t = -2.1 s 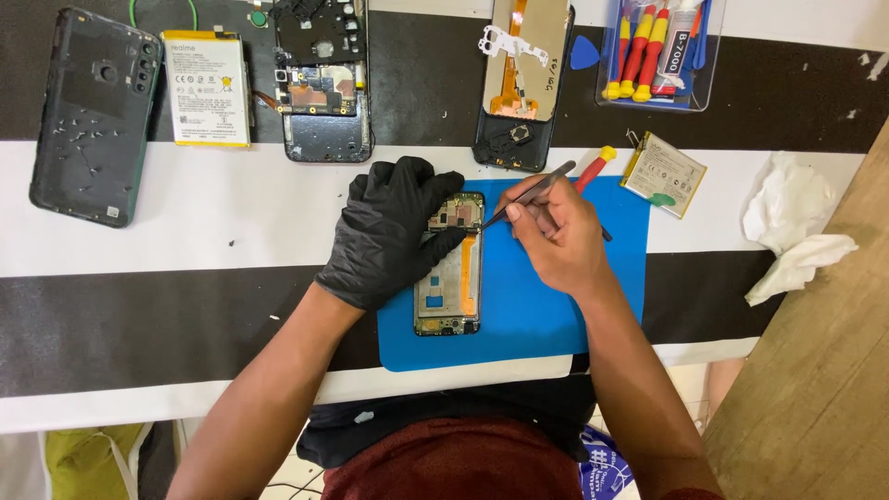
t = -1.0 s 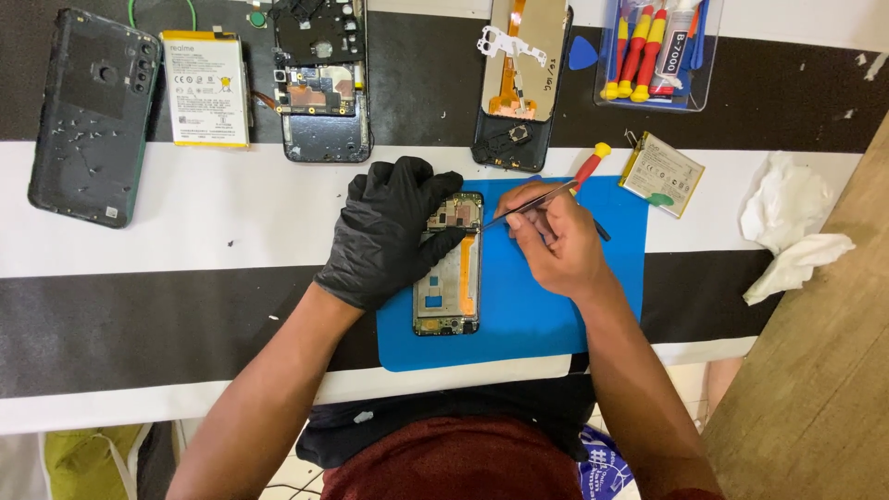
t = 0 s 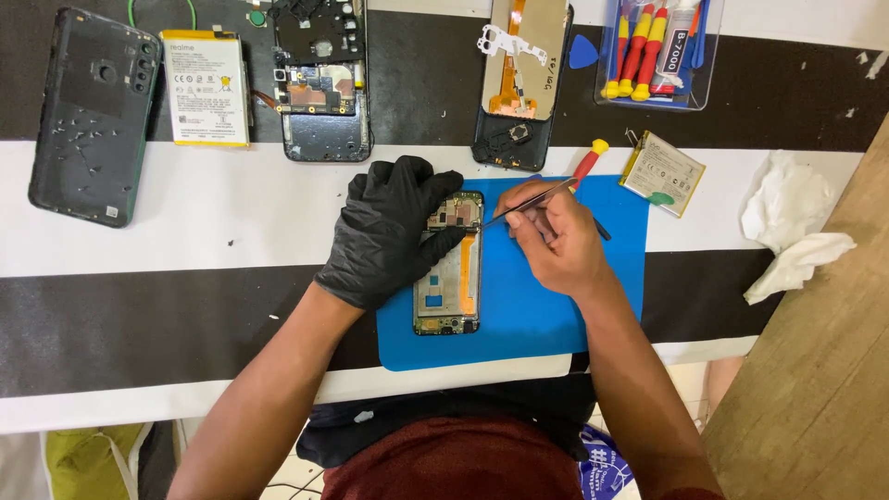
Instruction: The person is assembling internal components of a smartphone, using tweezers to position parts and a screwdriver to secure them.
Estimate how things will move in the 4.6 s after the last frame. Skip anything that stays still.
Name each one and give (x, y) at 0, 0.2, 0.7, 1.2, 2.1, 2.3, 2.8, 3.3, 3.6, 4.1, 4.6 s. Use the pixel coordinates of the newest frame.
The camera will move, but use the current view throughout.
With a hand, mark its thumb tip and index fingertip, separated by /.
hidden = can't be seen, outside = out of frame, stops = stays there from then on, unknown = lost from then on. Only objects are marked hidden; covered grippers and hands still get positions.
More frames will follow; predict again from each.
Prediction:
metal tweezers: (529, 203) (528, 202) (530, 201) (531, 200) (551, 193) (588, 180) (588, 224) (553, 239) stops
red and yellow screwdriver: (574, 183) (574, 183) (574, 183) (574, 183) (574, 183) (574, 183) (574, 183) (560, 181) (568, 191) (559, 218) (541, 220)
left hand: (457, 226)/(459, 174) (461, 228)/(472, 193) (474, 244)/(482, 193) (477, 245)/(482, 190) (438, 223)/(459, 194) (438, 219)/(463, 196) (440, 217)/(463, 198) (459, 219)/(466, 202) (462, 218)/(467, 203) (481, 211)/(466, 194) (491, 210)/(460, 188)
right hand: (512, 212)/(511, 203) (514, 213)/(511, 202) (513, 211)/(512, 199) (515, 213)/(512, 198) (541, 202)/(536, 187) (577, 194)/(568, 167) (579, 237)/(584, 210) (563, 147)/(600, 130) (570, 157)/(591, 132) (549, 214)/(588, 168) (537, 217)/(576, 178)

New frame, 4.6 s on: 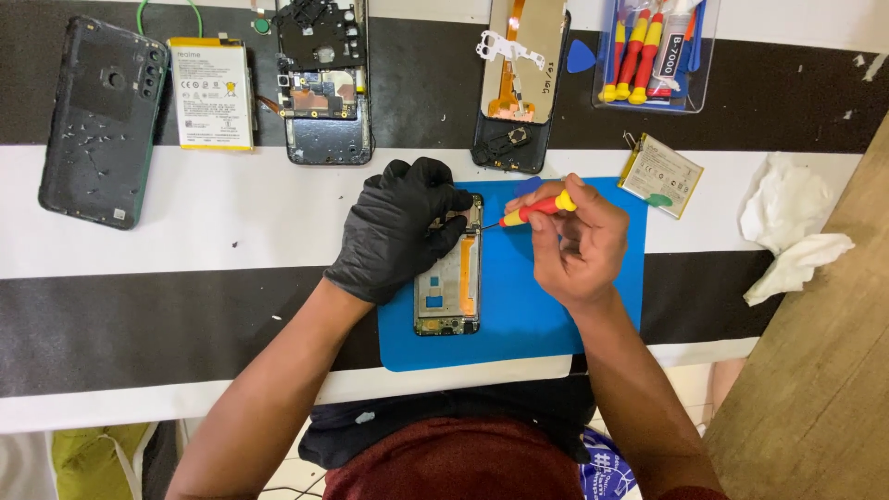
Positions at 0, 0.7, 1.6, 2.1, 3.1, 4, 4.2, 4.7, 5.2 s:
red and yellow screwdriver: (529, 214) (530, 210) (520, 229) (516, 238) (540, 230) (536, 238) (523, 241) (545, 234) (526, 243)
left hand: (490, 211)/(459, 189) (495, 222)/(465, 165) (488, 229)/(460, 158) (490, 223)/(468, 169) (491, 211)/(470, 197) (490, 215)/(466, 193) (492, 212)/(460, 196) (486, 212)/(466, 200) (480, 211)/(466, 203)
right hand: (535, 217)/(572, 179) (536, 215)/(572, 176) (506, 226)/(525, 209) (505, 231)/(505, 215) (512, 221)/(509, 200) (504, 230)/(517, 213) (505, 230)/(495, 223) (507, 227)/(524, 206) (506, 229)/(488, 234)

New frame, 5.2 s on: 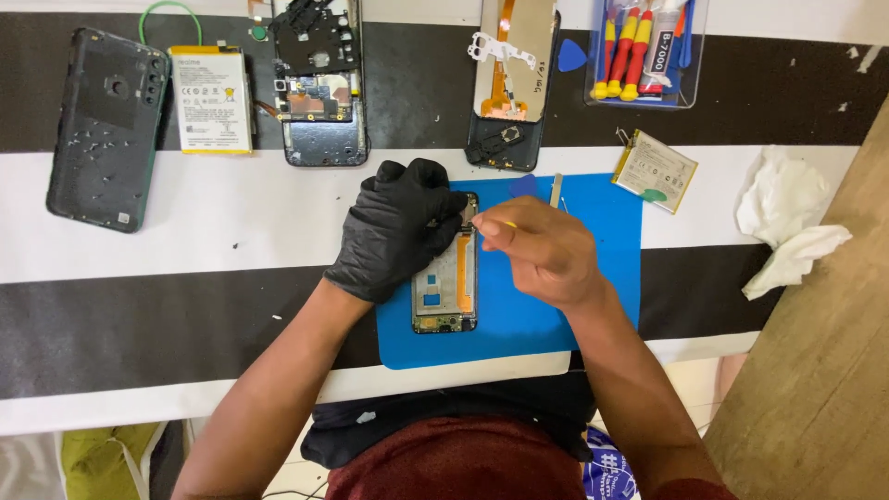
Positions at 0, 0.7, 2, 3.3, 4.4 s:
red and yellow screwdriver: (496, 225) (495, 236) (497, 248) (598, 244) (613, 230)
left hand: (473, 208)/(459, 200) (483, 212)/(462, 190) (474, 212)/(456, 195) (390, 243)/(384, 208) (421, 238)/(411, 211)
right hand: (497, 225)/(477, 228) (501, 217)/(497, 214) (502, 225)/(489, 226) (573, 200)/(592, 162) (454, 244)/(468, 200)

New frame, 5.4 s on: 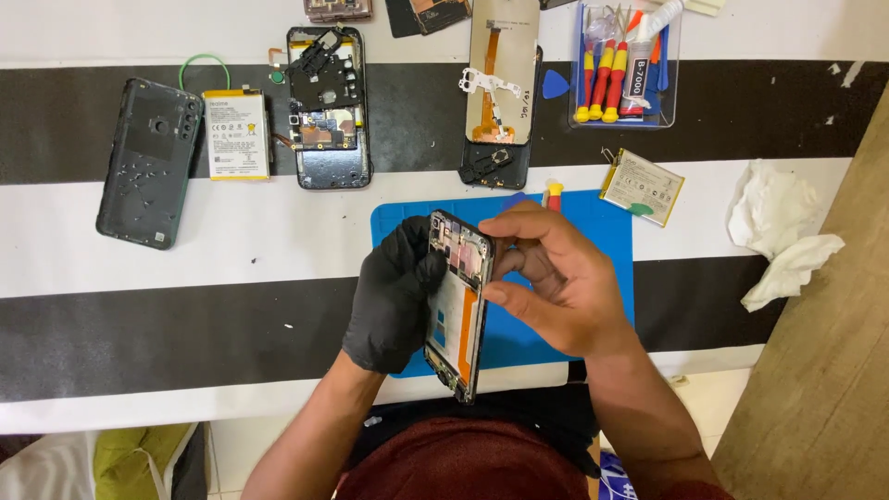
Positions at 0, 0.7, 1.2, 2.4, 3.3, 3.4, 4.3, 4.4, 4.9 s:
opened smartphone chassis with orange flex cable: (460, 303) (479, 292) (479, 295) (468, 245) (461, 244) (460, 246) (465, 280) (464, 275) (458, 273)
left hand: (458, 248)/(445, 218) (488, 282)/(465, 244) (483, 288)/(468, 267) (494, 200)/(479, 178) (477, 198)/(461, 216) (479, 201)/(465, 218) (485, 222)/(480, 222) (486, 220)/(483, 220) (468, 214)/(476, 205)
right hand: (491, 289)/(488, 227) (510, 265)/(510, 219) (499, 261)/(490, 248) (498, 180)/(480, 169) (488, 213)/(489, 182) (492, 213)/(491, 184) (515, 246)/(509, 187) (515, 240)/(508, 181) (510, 245)/(507, 173)

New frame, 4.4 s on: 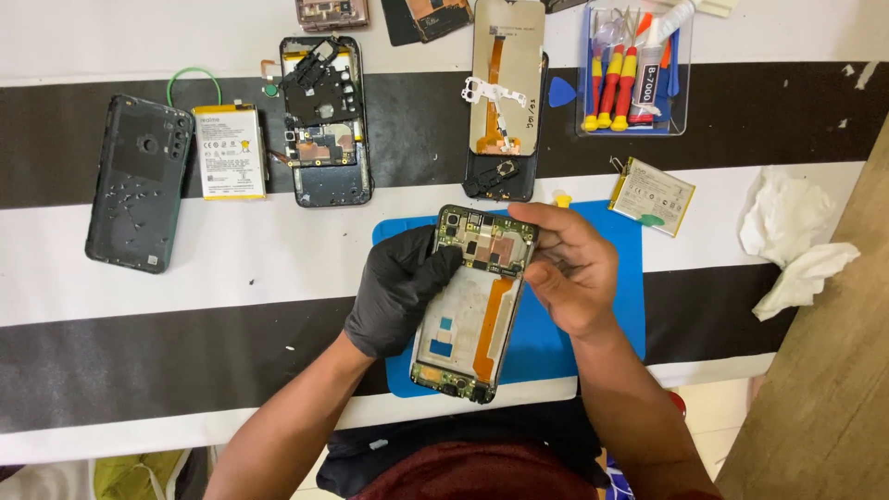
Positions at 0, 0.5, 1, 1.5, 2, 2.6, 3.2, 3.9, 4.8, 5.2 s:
opened smartphone chassis with orange flex cable: (474, 303) (467, 300) (466, 296) (473, 310) (476, 315) (486, 324) (479, 312) (445, 313) (477, 336) (486, 333)
left hand: (496, 246)/(492, 243) (476, 238)/(484, 226) (461, 239)/(476, 238) (476, 259)/(487, 252) (478, 272)/(486, 263) (476, 274)/(479, 236) (477, 247)/(471, 212) (472, 240)/(465, 200) (480, 264)/(478, 229) (474, 276)/(473, 236)
right hand: (527, 266)/(518, 202) (522, 272)/(517, 194) (543, 292)/(514, 204) (499, 269)/(489, 215) (509, 262)/(490, 226) (510, 266)/(494, 240) (496, 257)/(476, 208) (565, 195)/(530, 206) (524, 327)/(525, 216) (511, 313)/(507, 233)

